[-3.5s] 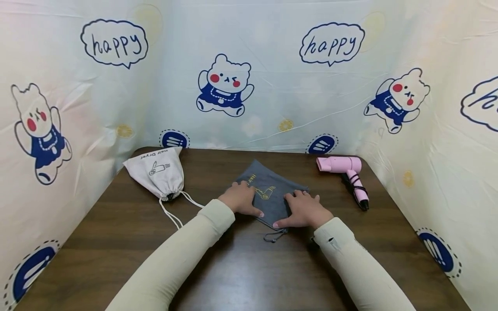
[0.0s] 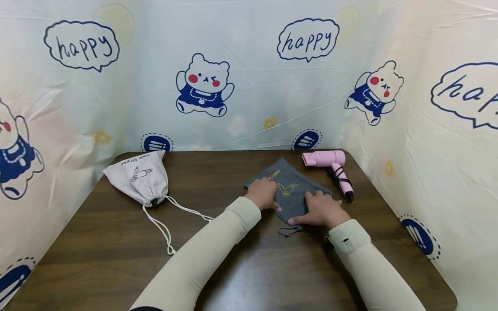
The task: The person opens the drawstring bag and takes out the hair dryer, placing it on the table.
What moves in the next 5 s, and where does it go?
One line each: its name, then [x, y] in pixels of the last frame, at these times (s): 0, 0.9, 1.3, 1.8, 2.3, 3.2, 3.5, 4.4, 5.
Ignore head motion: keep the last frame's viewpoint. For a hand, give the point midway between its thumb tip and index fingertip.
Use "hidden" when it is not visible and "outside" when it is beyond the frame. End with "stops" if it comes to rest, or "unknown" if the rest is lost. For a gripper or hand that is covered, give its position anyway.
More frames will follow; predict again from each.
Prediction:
gray drawstring bag: [289, 190] [294, 188] [296, 188] stops
left hand: [270, 203] [274, 201] [275, 200] [277, 198] [278, 197] [278, 195] [269, 193] [232, 189] [195, 184]
right hand: [292, 208] [296, 206] [297, 205] [299, 204] [300, 204] [300, 207] [290, 202] [250, 197] [226, 200]

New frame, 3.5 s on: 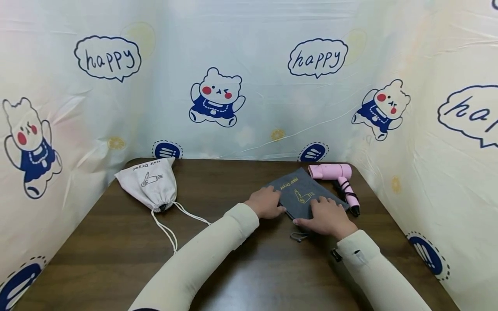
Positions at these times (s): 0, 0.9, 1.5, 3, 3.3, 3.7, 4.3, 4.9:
left hand: [275, 202] [240, 196] [204, 190] [148, 169] [147, 170] [148, 173] [153, 177] [158, 179]
right hand: [296, 212] [257, 205] [233, 206] [188, 213] [186, 213] [185, 214] stops

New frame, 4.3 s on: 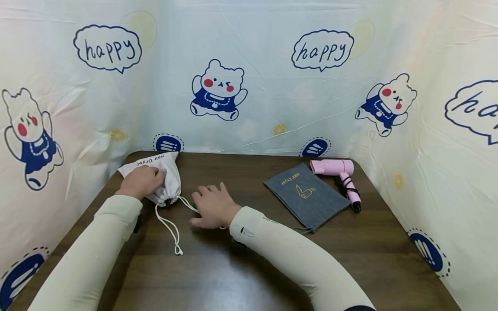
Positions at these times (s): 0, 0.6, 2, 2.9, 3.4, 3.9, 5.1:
white drawstring bag: [156, 177] [160, 178] [172, 184] [177, 188] [179, 189] [182, 191] [198, 199]
left hand: [154, 170] [160, 173] [173, 183] [177, 188] [179, 190] [183, 191] [198, 198]
right hand: [184, 209] [182, 208] [184, 201] [183, 205] [187, 207] [190, 210] [204, 220]

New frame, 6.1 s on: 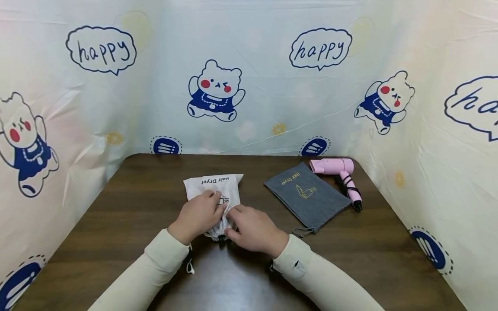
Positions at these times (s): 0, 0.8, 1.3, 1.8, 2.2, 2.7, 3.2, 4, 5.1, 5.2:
white drawstring bag: [215, 202] [216, 202] [215, 202] [215, 198] [216, 193] stops
left hand: [214, 200] [211, 233] [205, 234] [208, 226] [212, 215] [209, 215] [207, 213] [205, 207] [200, 205] [200, 204]
right hand: [219, 225] [223, 232] [223, 231] [224, 225] [227, 216] [228, 214] [229, 212] [231, 212] [235, 211] [236, 210]

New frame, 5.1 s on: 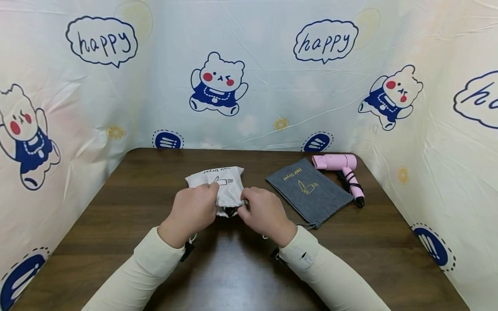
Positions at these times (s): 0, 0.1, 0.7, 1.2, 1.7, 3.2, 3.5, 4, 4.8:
white hair dryer with black tip: [230, 211] [230, 211] [230, 209] [231, 208] [231, 208] [231, 207] [232, 207] [232, 210] [235, 225]
left hand: [203, 200] [202, 199] [201, 197] [201, 198] [201, 197] [197, 201] [199, 201] [195, 206] [191, 227]
right hand: [237, 206] [238, 206] [239, 204] [240, 203] [242, 201] [243, 198] [244, 197] [246, 197] [247, 210]

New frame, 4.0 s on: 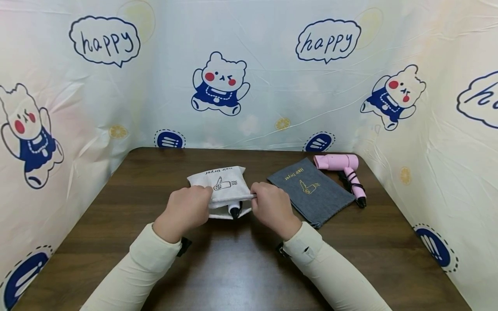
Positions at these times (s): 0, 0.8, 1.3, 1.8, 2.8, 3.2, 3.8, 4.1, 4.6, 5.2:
white drawstring bag: [222, 187] [222, 195] [223, 198] [223, 199] [223, 199] stops
white hair dryer with black tip: [234, 210] [236, 224] [237, 229] [237, 231] [237, 231] [237, 231] [237, 230] [238, 229] [242, 228] [245, 228]
left hand: [197, 205] [193, 226] [194, 232] [192, 231] [196, 232] [203, 188] [192, 172] stops
right hand: [248, 197] [249, 210] [255, 220] [255, 223] [254, 232] [240, 243] [234, 238] [234, 238] [237, 237] [241, 239]

